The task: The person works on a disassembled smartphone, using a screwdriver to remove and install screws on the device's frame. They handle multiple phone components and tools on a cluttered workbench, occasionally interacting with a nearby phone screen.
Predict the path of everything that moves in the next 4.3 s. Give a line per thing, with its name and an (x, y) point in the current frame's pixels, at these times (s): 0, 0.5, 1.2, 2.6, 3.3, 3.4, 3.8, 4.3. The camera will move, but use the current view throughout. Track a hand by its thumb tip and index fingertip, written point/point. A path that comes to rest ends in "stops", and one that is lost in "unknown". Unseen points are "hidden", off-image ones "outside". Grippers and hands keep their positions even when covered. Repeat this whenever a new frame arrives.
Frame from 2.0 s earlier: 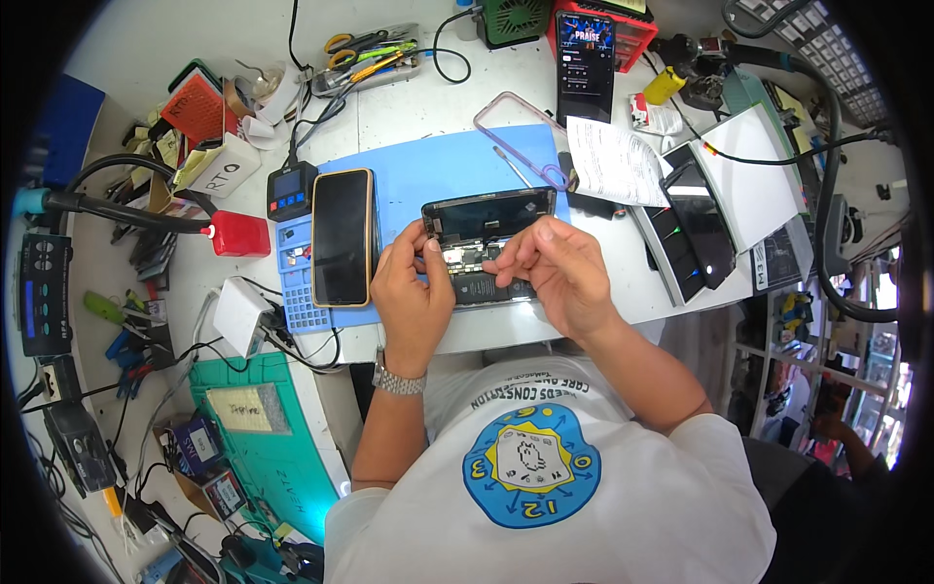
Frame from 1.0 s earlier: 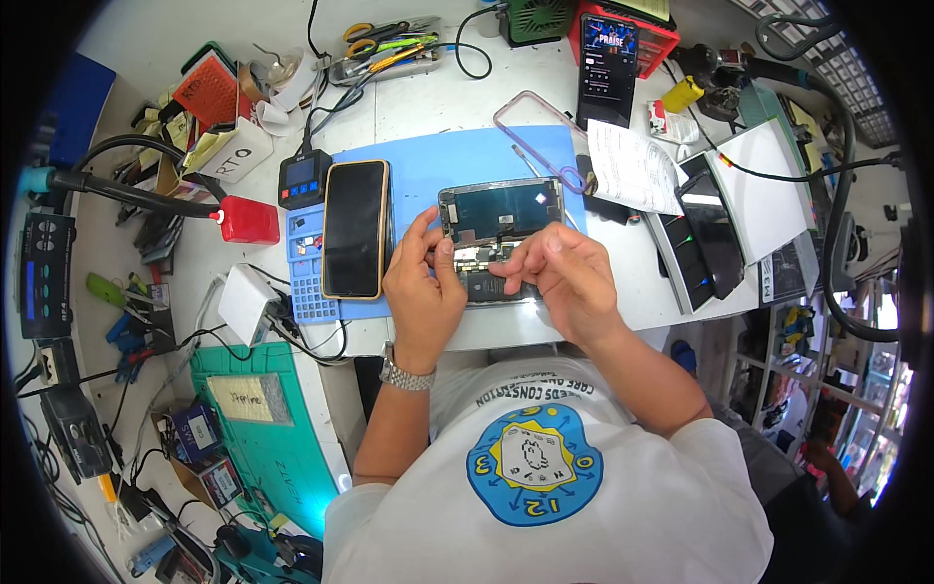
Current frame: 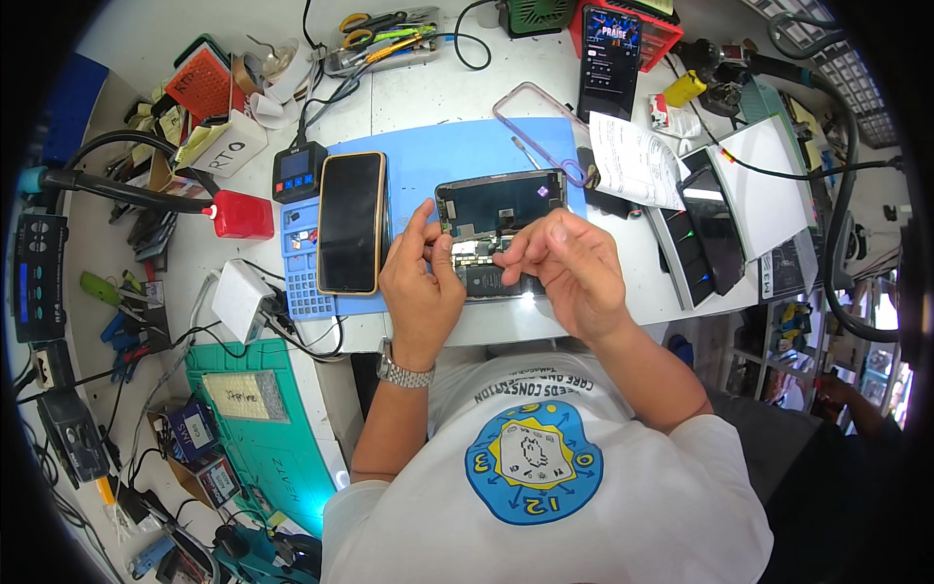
phone display assembly with silver edges and white sticker: (501, 201) (503, 205) (501, 203) (429, 241) (433, 234) (428, 236) (447, 234) (448, 237)
opened phone body with exposed battery: (492, 269) (493, 268) (502, 265) (512, 214) stops
clear bubble wrap sleeve: hidden hidden hidden (835, 267) (819, 294) (817, 296) (811, 305) (703, 364)
left hand: (443, 238)/(430, 204) (445, 237)/(434, 212) (445, 235)/(431, 208) (380, 232)/(358, 212) (373, 205)/(350, 185) (373, 210)/(344, 191) (398, 205)/(378, 185) (621, 383)/(628, 318)
right hand: (559, 225)/(535, 254) (540, 229)/(522, 251) (520, 297)/(535, 264) (735, 262)/(734, 255) (813, 286)/(808, 297) (803, 288)/(797, 291) (812, 329)/(813, 329) (738, 362)/(755, 344)

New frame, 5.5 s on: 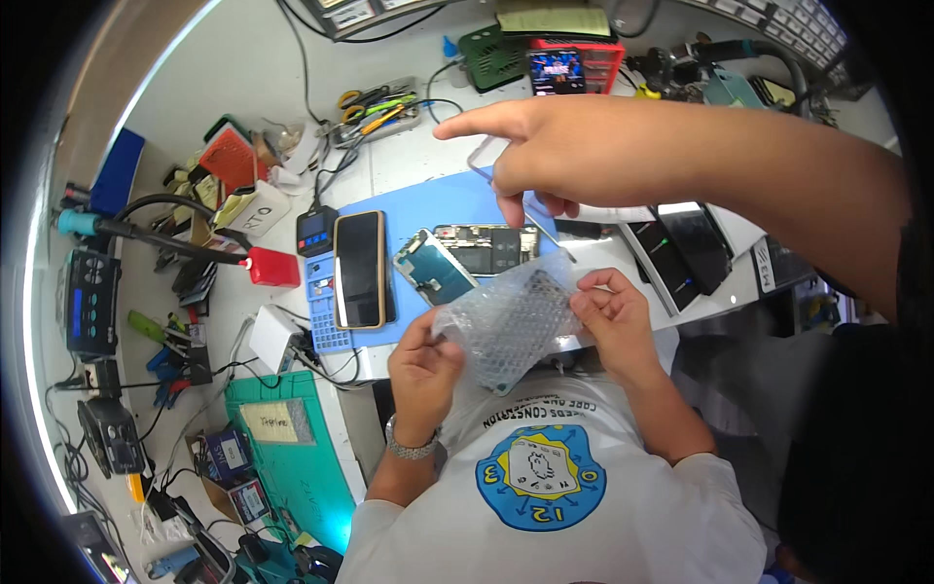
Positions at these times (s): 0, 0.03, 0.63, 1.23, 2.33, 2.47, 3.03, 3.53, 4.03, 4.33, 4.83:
dark replacement phone display: (511, 330) (512, 327) (519, 355) (528, 364) (534, 329) stops
clear bubble wrap sleeve: (508, 321) (507, 320) (476, 254) (487, 260) (373, 166) stops
white label strip on a roll: (304, 152) (304, 152) (304, 152) (304, 152) (304, 152) (304, 152) (282, 127) (335, 106) (359, 108) stops
left hand: (460, 349)/(444, 311) (463, 351)/(449, 310) (462, 303)/(443, 293) (467, 304)/(451, 291) (287, 161)/(283, 160) (281, 152)/(277, 149) (266, 105)/(255, 114) (306, 92)/(310, 91) (343, 104)/(342, 103) (338, 102)/(344, 98) (343, 105)/(331, 100)
right hand: (567, 300)/(567, 282) (569, 299)/(569, 280) (537, 275)/(543, 268) (508, 316)/(512, 303) (549, 289)/(558, 272) stops

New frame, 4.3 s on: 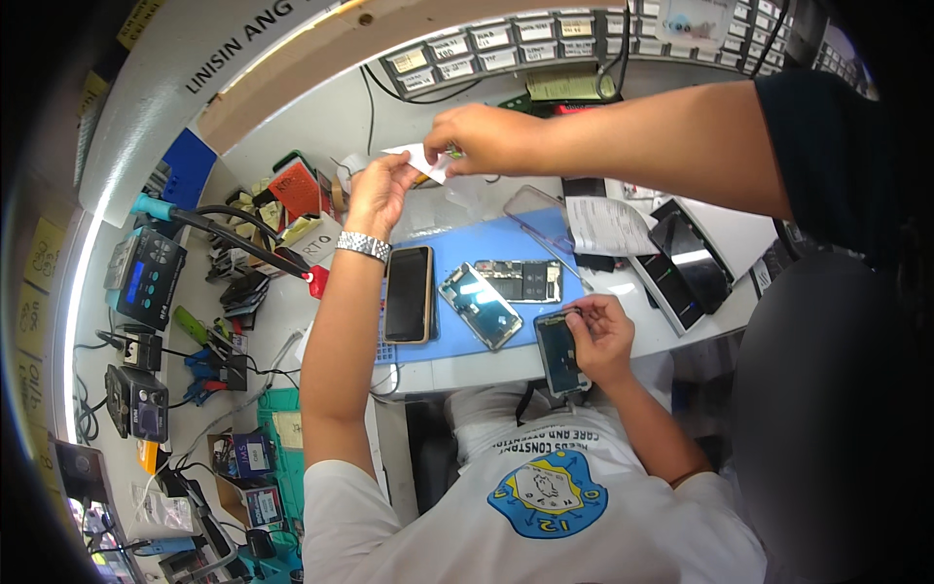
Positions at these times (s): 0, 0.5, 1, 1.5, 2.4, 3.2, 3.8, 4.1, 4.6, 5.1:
phone display assembly with silver edges and white sticker: (480, 305) (480, 305) (480, 305) (480, 305) (480, 305) (484, 322) (493, 323) (499, 322) stops
dark replacement phone display: (560, 352) (561, 352) (555, 341) (502, 330) (397, 345) (400, 337) (406, 334) (410, 329) (416, 333) (422, 332)
left hand: (402, 154)/(406, 152) (406, 157)/(394, 152) (407, 208)/(393, 207) (484, 356)/(457, 319) (391, 352)/(355, 332) (392, 348)/(366, 331) (395, 350)/(373, 328) (399, 347)/(376, 324) (404, 350)/(380, 325) (409, 351)/(387, 327)
right hand: (569, 318)/(576, 303) (572, 317)/(580, 301) (579, 306)/(588, 288) (552, 314)/(559, 286) (513, 354)/(525, 312) (522, 357)/(517, 309) (543, 357)/(528, 310) (548, 355)/(534, 314) (550, 351)/(535, 313) (554, 350)/(541, 315)

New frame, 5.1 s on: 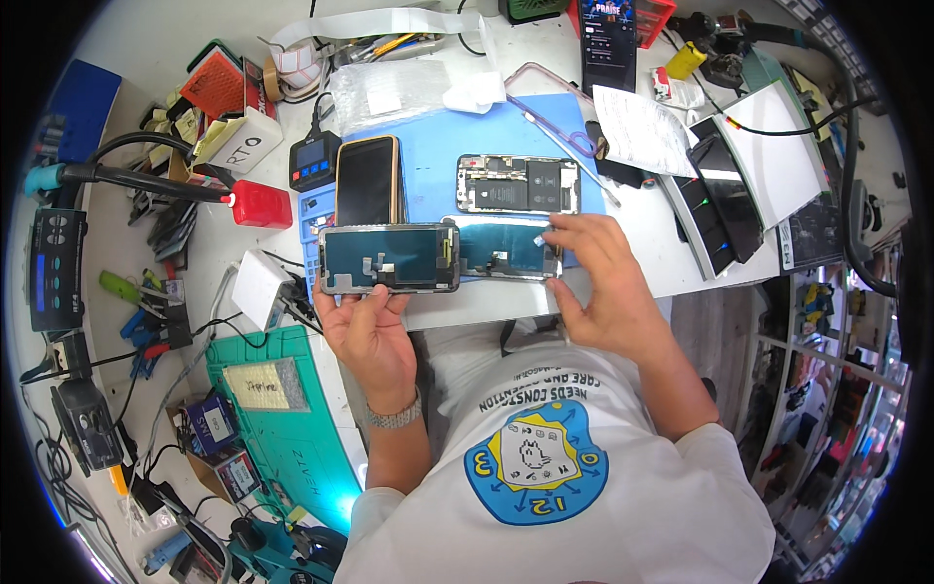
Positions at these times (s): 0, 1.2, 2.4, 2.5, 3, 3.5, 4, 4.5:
phone display assembly with silver edges and white sticker: (504, 248) (496, 248) (487, 258) stops
dark replacement phone display: (388, 258) (375, 313) (432, 312) (430, 312) (429, 312) (430, 311) (437, 309) (440, 312)
glossy black phone panel: (725, 197) (725, 197) (720, 177) (721, 180) (753, 161) (762, 171) stops
white paper receipt: (642, 133) (642, 133) (642, 133) (642, 133) (694, 131) (705, 125) stops
orange-collared precision screwdriver: hidden hidden hidden hidden (680, 147) (680, 147) (669, 137) (638, 106)
left hand: (373, 289)/(340, 257) (355, 300)/(330, 277) (421, 298)/(396, 270) (421, 298)/(396, 271) (421, 297)/(393, 269) (420, 295)/(396, 269) (425, 295)/(400, 267) (429, 298)/(405, 275)
right hand: (565, 283)/(554, 239) (547, 286)/(536, 260) (711, 211)/(740, 182) (711, 220)/(741, 184) (748, 198)/(770, 173) (735, 194)/(737, 181) (650, 159)/(649, 148) (632, 116)/(639, 114)

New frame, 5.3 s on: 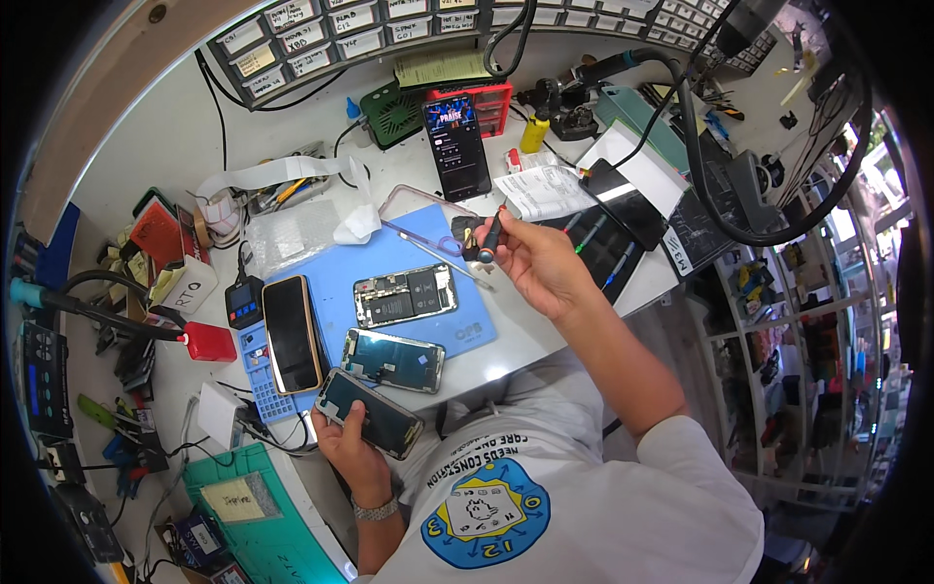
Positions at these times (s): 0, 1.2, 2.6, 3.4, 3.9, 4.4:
orange-collared precision screwdriver: (492, 235) (492, 249) (598, 257) stops
right hand: (508, 208)/(488, 221) (504, 240)/(482, 228) (612, 258)/(596, 251) (598, 249)/(586, 240) (594, 252)/(588, 236) (592, 235)/(586, 216)

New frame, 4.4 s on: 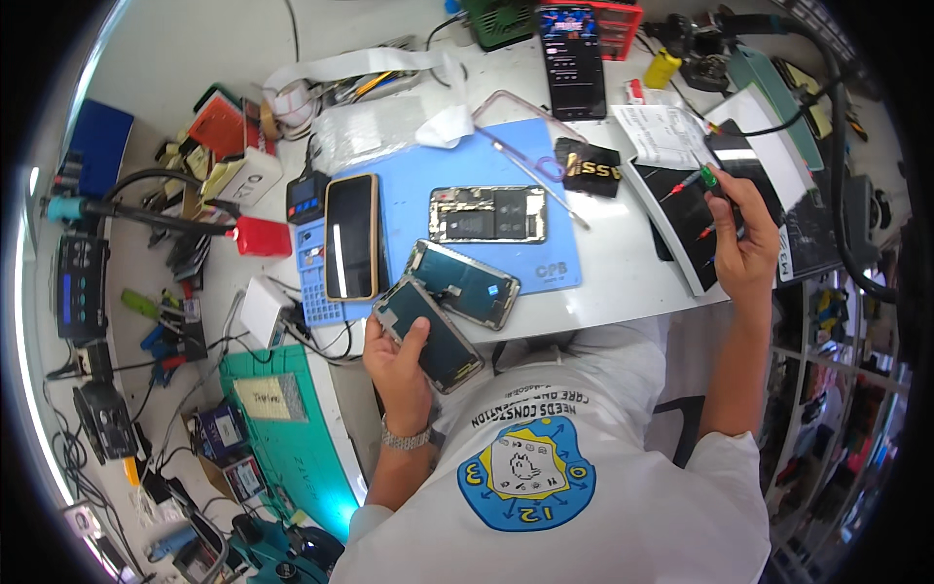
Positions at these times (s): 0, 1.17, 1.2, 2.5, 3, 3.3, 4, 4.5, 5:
dark replacement phone display: (428, 334) (444, 347) stops
green-collared precision screwdriver: (718, 191) (416, 217) (409, 216) (374, 228) (371, 232) (373, 232) (391, 189) (393, 196) (396, 203)
left hand: (422, 319)/(399, 296) (444, 331)/(412, 311) stops
right hand: (711, 200)/(709, 176) (435, 222)/(438, 166) (429, 223)/(429, 168) (417, 251)/(366, 193) (421, 248)/(361, 198) (421, 247)/(366, 197) (424, 229)/(378, 174) (426, 220)/(416, 140) (432, 227)/(408, 158)

